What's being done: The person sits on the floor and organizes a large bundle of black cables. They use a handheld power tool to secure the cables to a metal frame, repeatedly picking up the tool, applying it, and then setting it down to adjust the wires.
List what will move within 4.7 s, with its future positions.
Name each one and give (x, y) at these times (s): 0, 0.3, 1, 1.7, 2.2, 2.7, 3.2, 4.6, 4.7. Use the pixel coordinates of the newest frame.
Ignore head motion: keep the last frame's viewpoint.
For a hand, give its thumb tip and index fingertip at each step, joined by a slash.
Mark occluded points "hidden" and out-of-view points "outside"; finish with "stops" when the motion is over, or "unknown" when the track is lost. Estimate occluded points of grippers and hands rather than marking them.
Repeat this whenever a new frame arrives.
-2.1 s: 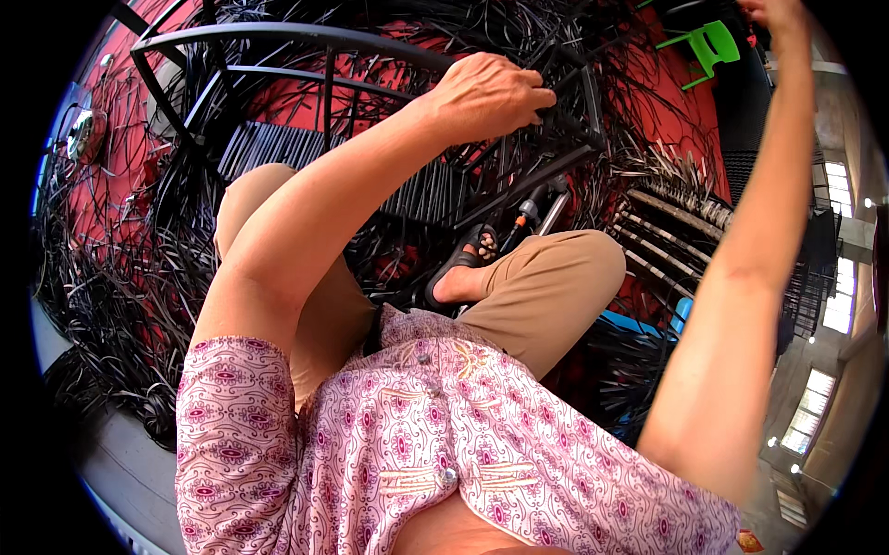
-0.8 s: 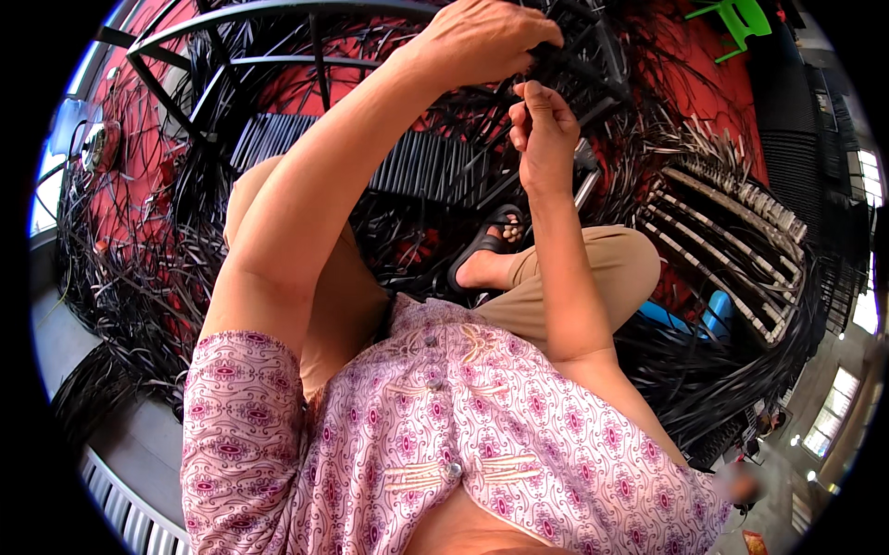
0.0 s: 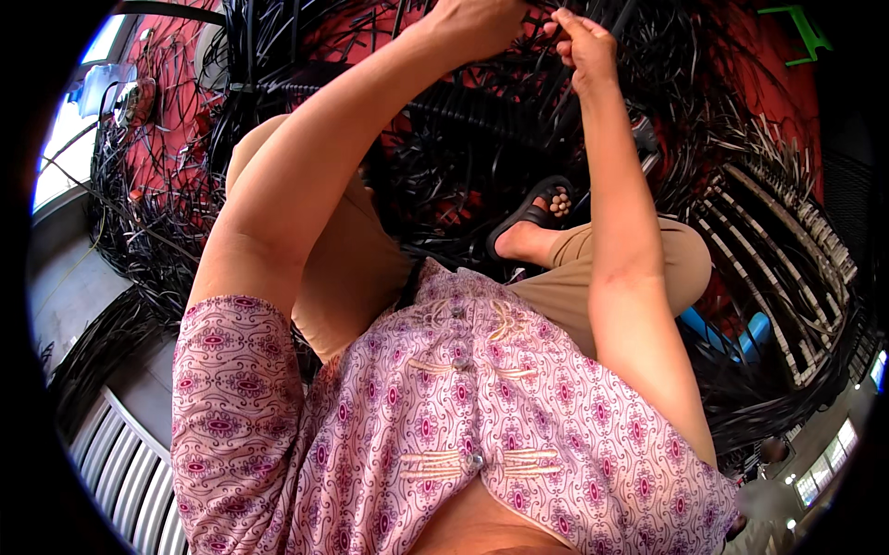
black metal chair frame with woven strips: (417, 62) (432, 25) (436, 37) (432, 39) (433, 41) (432, 44) (433, 47) outside outside
black plastic rattan strip: (545, 14) (523, 115) (496, 126) (502, 130) (520, 134) (503, 133) (513, 135) (504, 66) (508, 43)
left hand: (516, 36)/(509, 25) (494, 117)/(506, 90) (494, 121)/(502, 106) (496, 121)/(505, 107) (501, 123)/(503, 108) (497, 121)/(500, 108) (501, 122)/(500, 110) (483, 56)/(499, 35) (483, 40)/(500, 19)
right hand: (560, 12)/(554, 18) (531, 79)/(528, 85) (496, 128)/(491, 131) (503, 133)/(500, 135) (519, 138)/(513, 142) (504, 136)/(501, 140) (511, 138)/(508, 142) (506, 67)/(501, 77) (509, 52)/(503, 61)

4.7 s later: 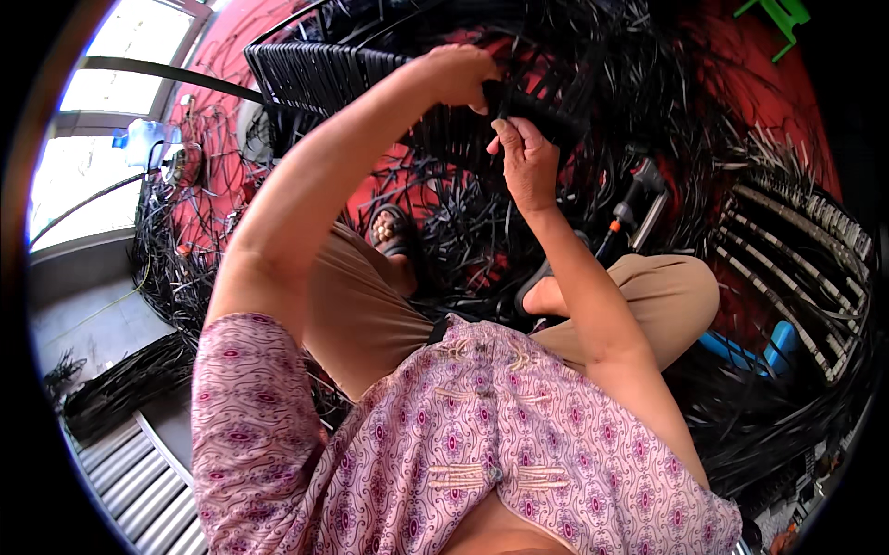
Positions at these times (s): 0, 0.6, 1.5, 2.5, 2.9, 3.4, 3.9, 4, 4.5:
black metal chair frame with woven strips: (417, 62) (426, 147) (440, 93) (444, 95) (442, 90) (468, 77) (483, 64) (492, 66) (473, 60)
black plastic rattan strip: (497, 118) (555, 130) (583, 98) (548, 133) (539, 138) (533, 136) (540, 108) stops
left hand: (478, 118)/(491, 97) (526, 117)/(534, 96) (559, 114)/(574, 65) (554, 114)/(574, 66) (547, 92)/(574, 53) (563, 34)/outside (584, 0)/outside (589, 14)/outside (553, 108)/(539, 92)
right hand: (498, 126)/(497, 134) (568, 114)/(556, 125) (589, 89)/(580, 104) (555, 132)/(543, 139) (543, 140)/(536, 144) (532, 139)/(530, 140) (543, 108)/(538, 111) stops

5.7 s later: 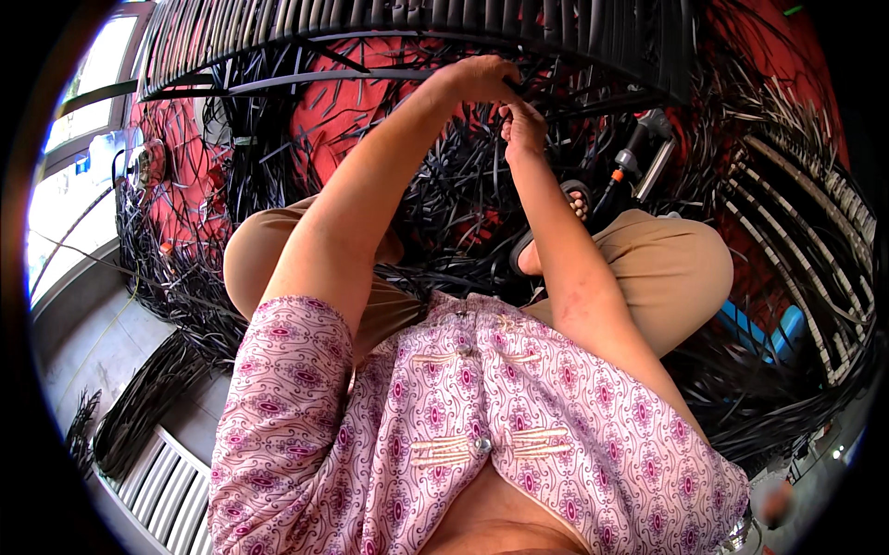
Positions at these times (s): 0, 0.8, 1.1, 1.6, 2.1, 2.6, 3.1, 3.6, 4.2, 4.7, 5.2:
black plastic rattan strip: (514, 97) (516, 95) (517, 97) (515, 98) (519, 99) (512, 102) (527, 94) (529, 95) (535, 95) (518, 103) (514, 96)
left hand: (514, 99)/(516, 90) (534, 86)/(518, 103) (539, 97)/(524, 110) (531, 95)/(522, 104) (533, 98)/(523, 109) (533, 84)/(527, 76) (541, 79)/(535, 77) (534, 84)/(525, 84) (535, 85)/(526, 83) (518, 136)/(523, 130) (539, 86)/(509, 95)
right hand: (508, 96)/(505, 100) (520, 102)/(521, 104) (519, 100)/(522, 108) (516, 100)/(517, 105) (518, 101)/(515, 106) (505, 108)/(512, 112) (526, 95)/(516, 107) (522, 103)/(515, 104) (543, 97)/(519, 99) (527, 100)/(519, 102) (516, 99)/(511, 102)

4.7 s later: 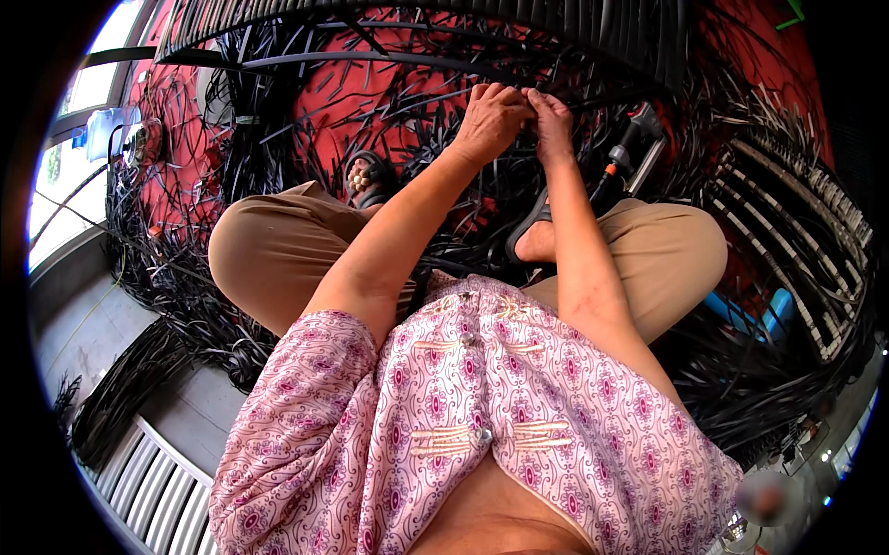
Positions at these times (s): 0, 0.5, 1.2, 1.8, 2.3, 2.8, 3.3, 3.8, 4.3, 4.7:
left hand: (525, 120)/(530, 115) (543, 79)/(515, 86) (542, 62)/(529, 64) (524, 116)/(531, 108) (510, 79)/(519, 75) (534, 81)/(511, 97) (520, 91)/(508, 94) (528, 66)/(515, 67) (523, 97)/(522, 89) (500, 103)/(505, 95)
right hand: (533, 90)/(524, 92) (521, 90)/(515, 93) (524, 96)/(515, 98) (531, 83)/(526, 91) (521, 92)/(515, 96) (514, 90)/(508, 93) (509, 87)/(501, 91) (507, 103)/(494, 106) (530, 84)/(519, 90) (519, 86)/(510, 91)

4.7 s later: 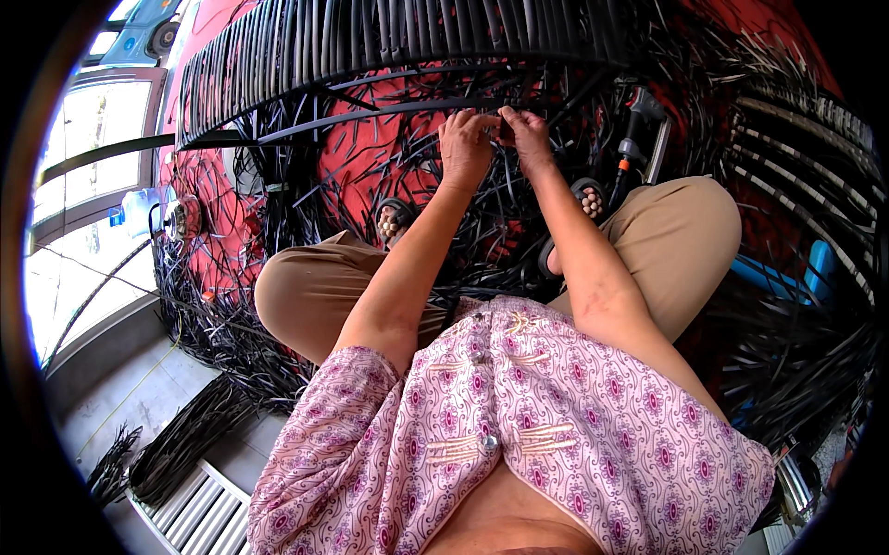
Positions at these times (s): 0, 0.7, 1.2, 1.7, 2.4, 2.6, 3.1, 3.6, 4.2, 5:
black metal chair frame with woven strips: (396, 64) (396, 64) (396, 64) (396, 64) (396, 64) (396, 64) (396, 64) (400, 38) (421, 22) (464, 65)
black plastic rattan strip: (499, 119) (504, 107) (511, 105) (491, 115) (521, 117) (518, 117) (517, 117) (520, 93) (515, 35) (535, 80)
left hand: (492, 128)/(494, 120) (496, 106)/(502, 97) (507, 105)/(500, 94) (487, 117)/(489, 122) (511, 110)/(516, 114) (512, 111)/(516, 114) (513, 107)/(517, 110) (513, 90)/(515, 90) (510, 30)/(514, 32) (531, 75)/(534, 80)
right hand: (505, 107)/(499, 114) (507, 112)/(502, 119) (514, 104)/(515, 114) (507, 105)/(505, 112) (517, 121)/(508, 120) (517, 121)/(509, 122) (526, 121)/(526, 120) (585, 26)/(581, 28) outside (624, 36)/(605, 55)

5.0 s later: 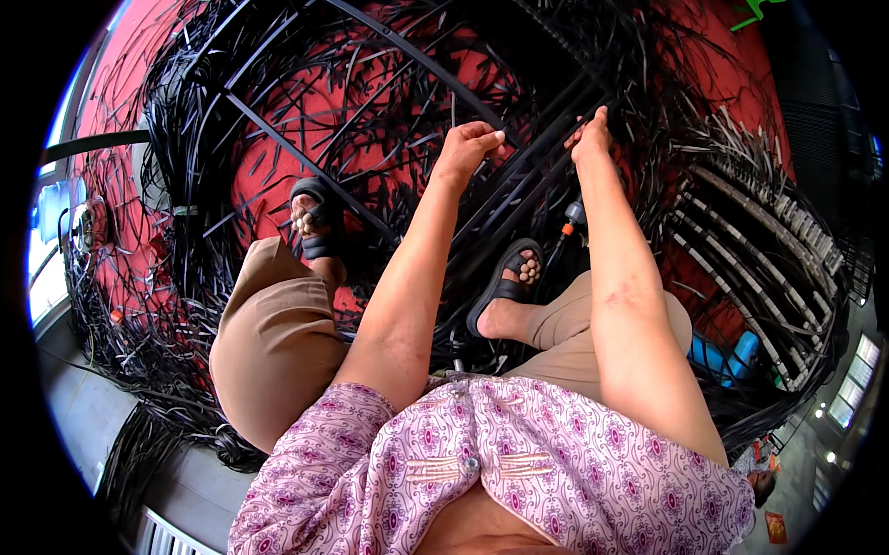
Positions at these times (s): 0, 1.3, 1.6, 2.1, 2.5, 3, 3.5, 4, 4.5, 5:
black metal chair frame with woven strips: (424, 104) (433, 134) stops
gray pneumatic staple gun: (576, 212) (671, 164) (638, 140) (547, 147) (542, 148) (544, 146) (546, 147) (546, 146) (645, 169) (592, 211)
black plastic rattan strip: (501, 139) (493, 140) (495, 137) (505, 136) (505, 135) (505, 135) (506, 135) (505, 136) (492, 140) (467, 137)
left hand: (499, 132)/(501, 138) (491, 139)/(489, 147) (495, 138)/(491, 144) (503, 136)/(502, 146) (504, 136)/(503, 147) (504, 135)/(503, 146) (504, 135)/(503, 146) (503, 137)/(503, 148) (492, 137)/(490, 146) (467, 130)/(463, 141)
right hand: (609, 101)/(581, 117) (668, 158)/(672, 166) (646, 165)/(652, 159) (565, 176)/(572, 168) (559, 175)/(567, 163) (556, 175)/(566, 161) (555, 175)/(563, 159) (553, 173)/(564, 162) (633, 175)/(651, 157) (574, 258)/(591, 247)

